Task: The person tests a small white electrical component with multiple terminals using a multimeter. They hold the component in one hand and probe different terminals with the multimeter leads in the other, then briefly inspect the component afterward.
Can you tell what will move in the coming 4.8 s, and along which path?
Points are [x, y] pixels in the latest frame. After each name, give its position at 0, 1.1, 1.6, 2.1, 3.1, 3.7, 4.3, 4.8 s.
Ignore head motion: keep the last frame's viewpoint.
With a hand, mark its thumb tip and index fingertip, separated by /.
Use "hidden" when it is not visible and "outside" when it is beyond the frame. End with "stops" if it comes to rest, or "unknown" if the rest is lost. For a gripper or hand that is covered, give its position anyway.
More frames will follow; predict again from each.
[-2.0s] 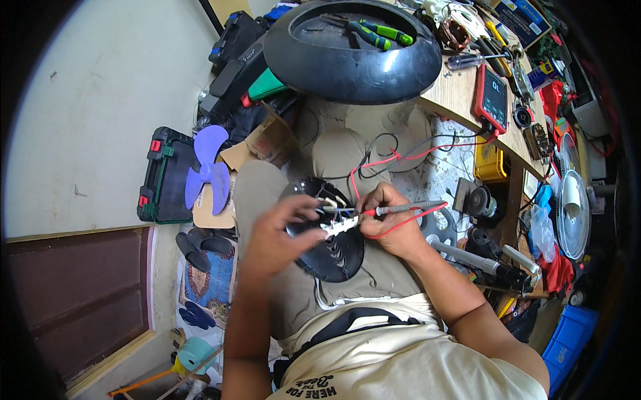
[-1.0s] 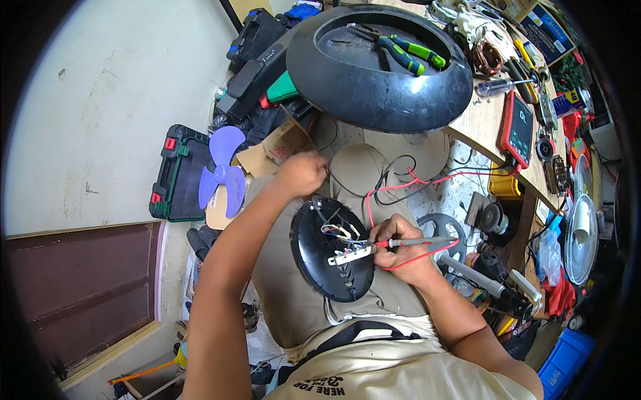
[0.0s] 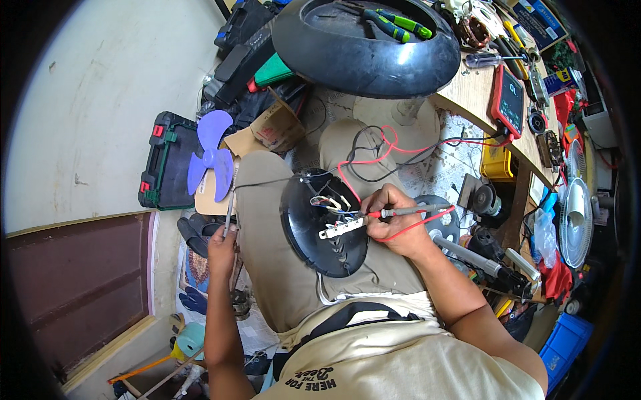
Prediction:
grey multimeter probe with red lead: [401, 211] [405, 218] [407, 206] [404, 215] [407, 228] stops
grey multimeter probe with black lead: [229, 215] [301, 227] [298, 235] [304, 238] [295, 230] [311, 208] stops
left hand: [234, 225]/[239, 226] [324, 239]/[314, 226] [318, 236]/[307, 228] [321, 237]/[307, 235] [323, 247]/[303, 232] [337, 246]/[320, 231] [340, 242]/[325, 230] [340, 242]/[318, 229]

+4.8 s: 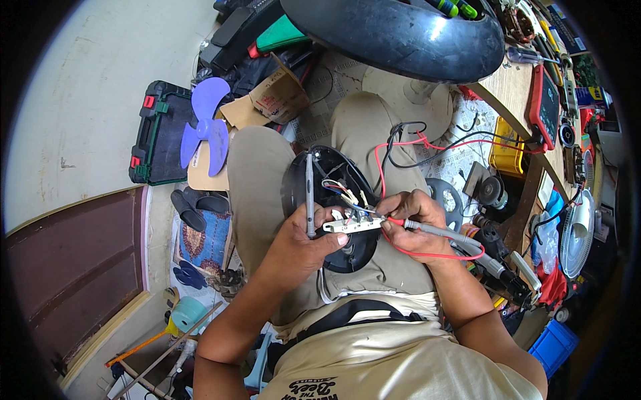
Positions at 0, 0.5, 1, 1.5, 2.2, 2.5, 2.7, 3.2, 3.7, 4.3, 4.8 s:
white multi-terminal switch block: [353, 225] [351, 226] [353, 226] [351, 200] [351, 199] [347, 201] [348, 202] [351, 202] [348, 203] [352, 203] [359, 207]
grey multimeter probe with red lead: [423, 227] [421, 230] [423, 224] [420, 202] stops
grey multimeter probe with black lead: [309, 197] [309, 195] [310, 193] [312, 170] [309, 168] [290, 167] [280, 169] [289, 184] [277, 193] [287, 210] [317, 215]
left hand: [346, 237]/[322, 221] [341, 238]/[327, 222] [344, 239]/[322, 216] [341, 210]/[323, 190] [336, 194]/[322, 187] [291, 186]/[307, 186] [280, 197]/[301, 193] [326, 208]/[332, 195] [313, 205]/[306, 191] [325, 218]/[314, 204] [349, 218]/[339, 206]
right hand: [383, 223]/[398, 219] [380, 226]/[395, 222] [381, 225]/[396, 220] [376, 202]/[390, 197] stops

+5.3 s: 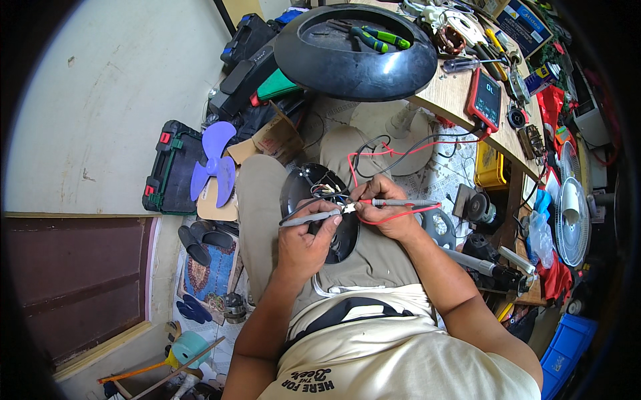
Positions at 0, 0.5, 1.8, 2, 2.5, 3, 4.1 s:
grey multimeter probe with black lead: [309, 218] [310, 218] [312, 213] [296, 206] [343, 196] [342, 192] [303, 209]
left hand: [337, 218]/[329, 208] [337, 220]/[329, 209] [330, 218]/[325, 212] [313, 212]/[310, 205] [338, 211]/[333, 198] [339, 207]/[331, 195] [329, 221]/[326, 211]

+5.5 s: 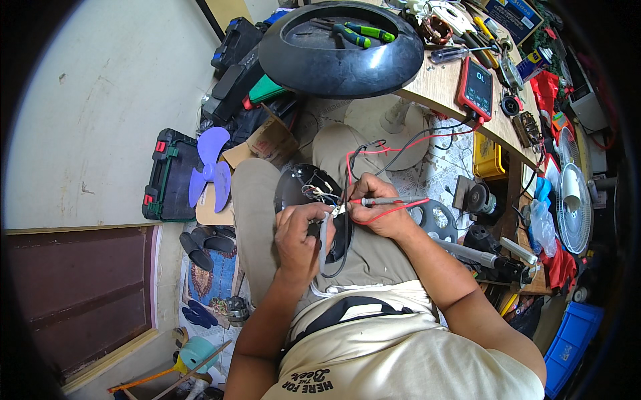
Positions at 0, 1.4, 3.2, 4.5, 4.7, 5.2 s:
grey multimeter probe with black lead: [324, 240] [328, 239] [318, 243] [311, 234] [297, 226] [281, 211]
left hand: [327, 220]/[320, 216] [329, 223]/[324, 218] [323, 229]/[314, 222] [319, 221]/[308, 215] [317, 220]/[304, 212] [302, 217]/[295, 211]

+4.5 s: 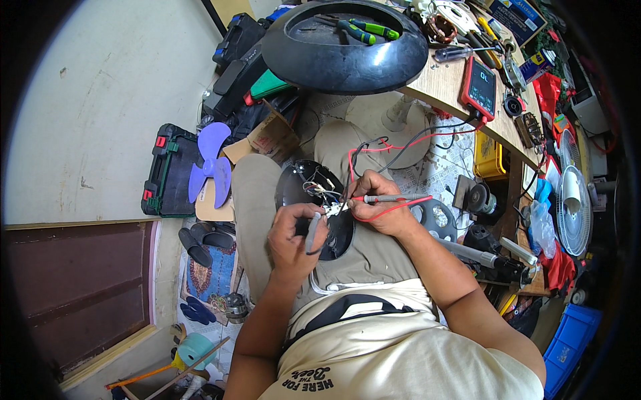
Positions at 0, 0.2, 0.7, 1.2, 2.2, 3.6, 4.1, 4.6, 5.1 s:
grey multimeter probe with red lead: [385, 198] [385, 198] [387, 195] [389, 193] [388, 196] [391, 194] [394, 188] [386, 190] [385, 188]
grey multimeter probe with black lead: [311, 231] [298, 222] [281, 207] [288, 199] [288, 201] [283, 207] [282, 204] [282, 202] [272, 192]
left hand: [320, 218]/[309, 212] [318, 217]/[305, 208] [302, 214]/[296, 207] [316, 222]/[305, 217] [319, 207]/[317, 208] [317, 215]/[309, 216] [320, 216]/[308, 215] [323, 216]/[308, 212] [287, 203]/[292, 210]

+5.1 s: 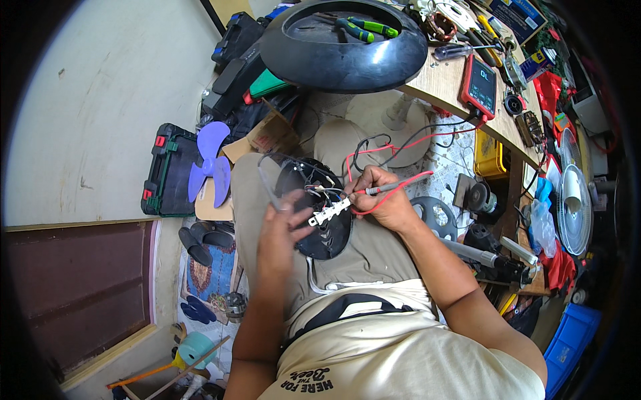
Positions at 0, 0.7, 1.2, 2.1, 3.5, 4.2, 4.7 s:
grey multimeter probe with black lead: [270, 191] [280, 209] [291, 214] [317, 222] [330, 222] [321, 225] [327, 225]
left hand: [286, 203]/[291, 209] [305, 218]/[311, 207] [312, 215]/[311, 204] [325, 215]/[320, 203] [328, 218]/[320, 207] [326, 225]/[314, 215] [327, 223]/[320, 217]

